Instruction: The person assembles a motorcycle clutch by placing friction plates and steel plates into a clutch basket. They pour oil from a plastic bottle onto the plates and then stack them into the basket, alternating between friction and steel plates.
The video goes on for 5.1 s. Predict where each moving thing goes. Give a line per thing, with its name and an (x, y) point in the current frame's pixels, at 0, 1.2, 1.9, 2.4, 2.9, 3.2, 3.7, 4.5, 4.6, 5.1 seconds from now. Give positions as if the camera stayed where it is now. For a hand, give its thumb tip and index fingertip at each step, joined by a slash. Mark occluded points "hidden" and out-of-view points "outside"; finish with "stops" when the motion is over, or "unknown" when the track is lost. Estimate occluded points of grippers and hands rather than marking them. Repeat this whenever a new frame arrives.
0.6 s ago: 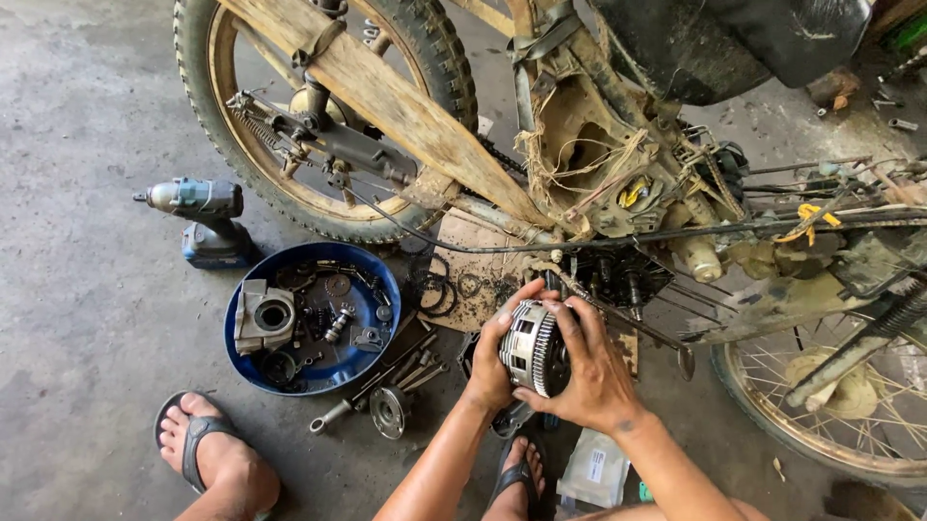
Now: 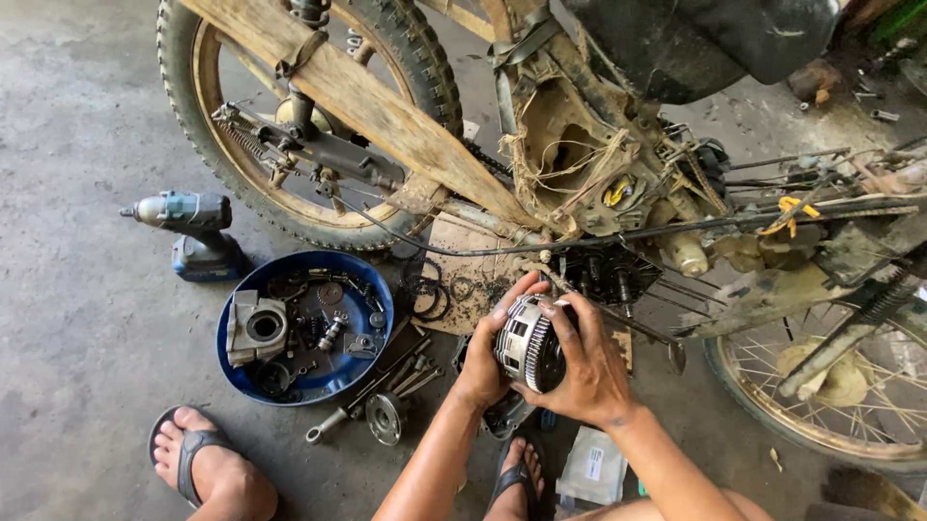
silver clutch basket assembly with gear ring: (530, 343) (553, 349) (553, 344) (551, 342) (549, 342) (549, 341) (547, 343) (549, 347) (550, 345) (545, 337)
left hand: (500, 312)/(535, 277) (531, 359)/(550, 285) (531, 355)/(546, 285) (527, 346)/(543, 285) (528, 341)/(540, 286) (529, 342)/(540, 286) (524, 343)/(540, 287) (525, 344)/(542, 289) (524, 345)/(543, 289) (530, 327)/(539, 289)
right hand: (520, 389)/(551, 303) (544, 396)/(571, 306) (551, 395)/(568, 300) (547, 393)/(566, 293) (543, 392)/(562, 295) (538, 390)/(563, 291) (541, 393)/(558, 295) (541, 398)/(566, 297) (546, 398)/(563, 295) (539, 382)/(561, 277)

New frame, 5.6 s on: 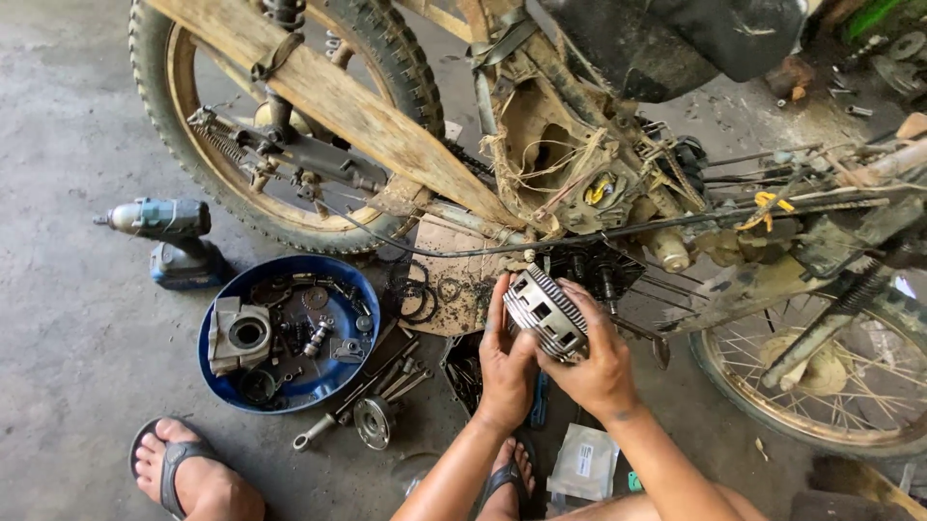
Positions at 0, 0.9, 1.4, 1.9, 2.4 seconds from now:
silver clutch basket assembly with gear ring: (546, 313) (522, 343) (522, 338) (531, 336) (531, 335)
left hand: (533, 331)/(506, 277) (456, 304)/(503, 307) (466, 313)/(498, 301) (537, 370)/(518, 302) (540, 372)/(522, 308)
right hand: (535, 341)/(571, 286) (530, 372)/(551, 306) stops

